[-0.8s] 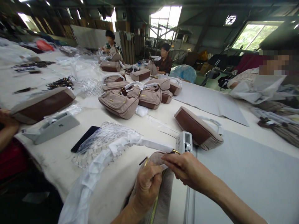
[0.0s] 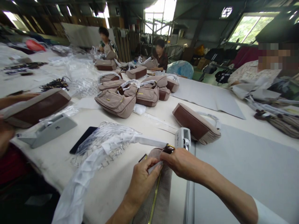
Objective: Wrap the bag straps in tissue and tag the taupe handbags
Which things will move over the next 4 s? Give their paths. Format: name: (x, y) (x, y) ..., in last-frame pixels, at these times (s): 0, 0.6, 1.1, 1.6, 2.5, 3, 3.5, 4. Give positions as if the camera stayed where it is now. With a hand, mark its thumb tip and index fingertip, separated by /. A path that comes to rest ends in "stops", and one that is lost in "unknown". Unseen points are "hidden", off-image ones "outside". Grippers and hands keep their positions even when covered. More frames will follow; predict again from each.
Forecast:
taupe handbag with tissue-wrapped strap: (156, 193) (158, 192) (156, 192) (157, 192) (149, 188) (151, 190) (153, 192) (159, 199)
small white tissue piece: (156, 167) (159, 166) (154, 166) (158, 167) (161, 163) (163, 161) (163, 167) (167, 168)
piece of clear tape: hidden (192, 153) (191, 161) (188, 173) (162, 165) (163, 163) hidden hidden
left hand: (161, 164)/(162, 165) (160, 166)/(159, 169) (156, 168)/(154, 172) (157, 168)/(159, 168) (157, 167)/(160, 167) (158, 166)/(162, 168) (162, 168)/(164, 172) (164, 169)/(162, 175)
right hand: (166, 160)/(164, 162) (195, 154)/(195, 158) (194, 163)/(197, 167) (188, 173)/(190, 179) (160, 163)/(168, 174) (160, 163)/(168, 171) (167, 172)/(168, 170) (167, 170)/(172, 171)

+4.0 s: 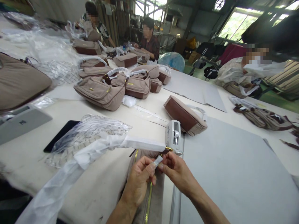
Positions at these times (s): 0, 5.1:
taupe handbag with tissue-wrapped strap: (149, 194) (141, 164)
left hand: (155, 164)/(153, 169) (138, 160)/(139, 160)
right hand: (158, 164)/(163, 165) (147, 150)/(144, 152)

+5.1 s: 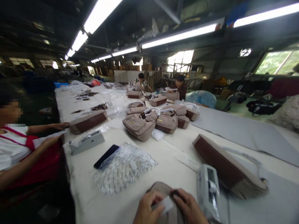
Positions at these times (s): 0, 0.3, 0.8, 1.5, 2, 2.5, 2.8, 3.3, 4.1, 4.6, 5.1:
taupe handbag with tissue-wrapped strap: (166, 212) outside outside outside outside outside outside outside outside outside outside
small white tissue piece: (164, 205) (166, 202) (155, 190) (160, 190) (173, 193) (166, 180) (161, 179) (159, 179) (160, 180) (162, 186) (162, 186)
left hand: (163, 204)/(164, 205) (163, 198)/(165, 201) (155, 189)/(155, 190) (163, 191)/(165, 190) (171, 192)/(174, 194) (168, 176)/(166, 177) (162, 176)/(161, 177) (159, 177)/(158, 177) (158, 178)/(159, 178) (166, 188)/(169, 188) (168, 191)/(173, 194)
right hand: (173, 194)/(170, 197) (173, 193)/(169, 195) (169, 196)/(163, 189) (173, 196)/(168, 186) (174, 198)/(171, 202) (173, 192)/(168, 193) (171, 192)/(166, 191) (171, 188)/(167, 187) (170, 189)/(164, 187) (173, 189)/(170, 179) (171, 188)/(166, 190)

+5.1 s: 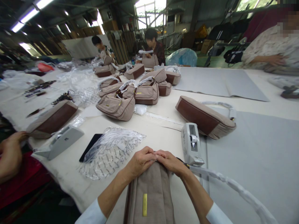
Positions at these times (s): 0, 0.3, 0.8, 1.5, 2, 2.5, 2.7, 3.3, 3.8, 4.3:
small white tissue piece: (148, 157) (148, 158) (150, 157) (146, 154) (144, 157) (145, 162) (146, 161) (144, 162) (144, 165) (145, 165)
left hand: (153, 160)/(158, 160) (151, 157)/(151, 151) (152, 152)/(152, 154) (148, 154)/(148, 156) (147, 158)/(148, 157) (144, 161)/(145, 161) (143, 162)/(145, 162) (142, 162)/(145, 157) (147, 165)/(146, 168) (146, 165)/(144, 170)
right hand: (155, 156)/(152, 159) (153, 157)/(154, 160) (155, 155)/(156, 158) (150, 155)/(153, 158) (148, 157)/(150, 159) (151, 159)/(148, 157) (151, 151)/(147, 154) (148, 161)/(149, 165) (150, 164)/(150, 166) (196, 149)/(196, 154)

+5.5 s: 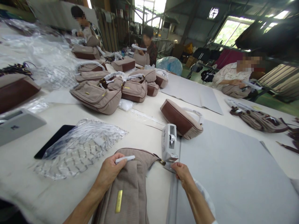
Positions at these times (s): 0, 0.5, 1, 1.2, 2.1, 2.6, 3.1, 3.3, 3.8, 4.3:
taupe handbag with tissue-wrapped strap: (126, 190) (123, 194) (123, 192) (124, 193) (124, 198) (122, 201) (120, 204) (119, 204) (119, 202) (118, 200)
small white tissue piece: (126, 159) (127, 167) (129, 163) (129, 163) (125, 167) (123, 170) (122, 170) (123, 170) (123, 168) (119, 173)
piece of clear tape: (172, 163) (135, 164) (130, 164) hidden hidden hidden hidden hidden hidden hidden
left hand: (126, 159)/(124, 164) (124, 167)/(128, 168) (125, 168)/(129, 166) (125, 168)/(129, 168) (124, 169)/(125, 170) (125, 170)/(121, 176) (124, 170)/(118, 178) (124, 170)/(117, 178) (121, 170)/(117, 178) (120, 171)/(114, 181)
right hand: (170, 164)/(175, 170) (137, 164)/(141, 169) (128, 166)/(133, 169) (129, 167)/(131, 169) (128, 169)/(134, 164) (124, 173)/(130, 172) (122, 174)/(129, 173) (122, 175)/(128, 172) (124, 173)/(117, 168) (125, 175)/(122, 166)

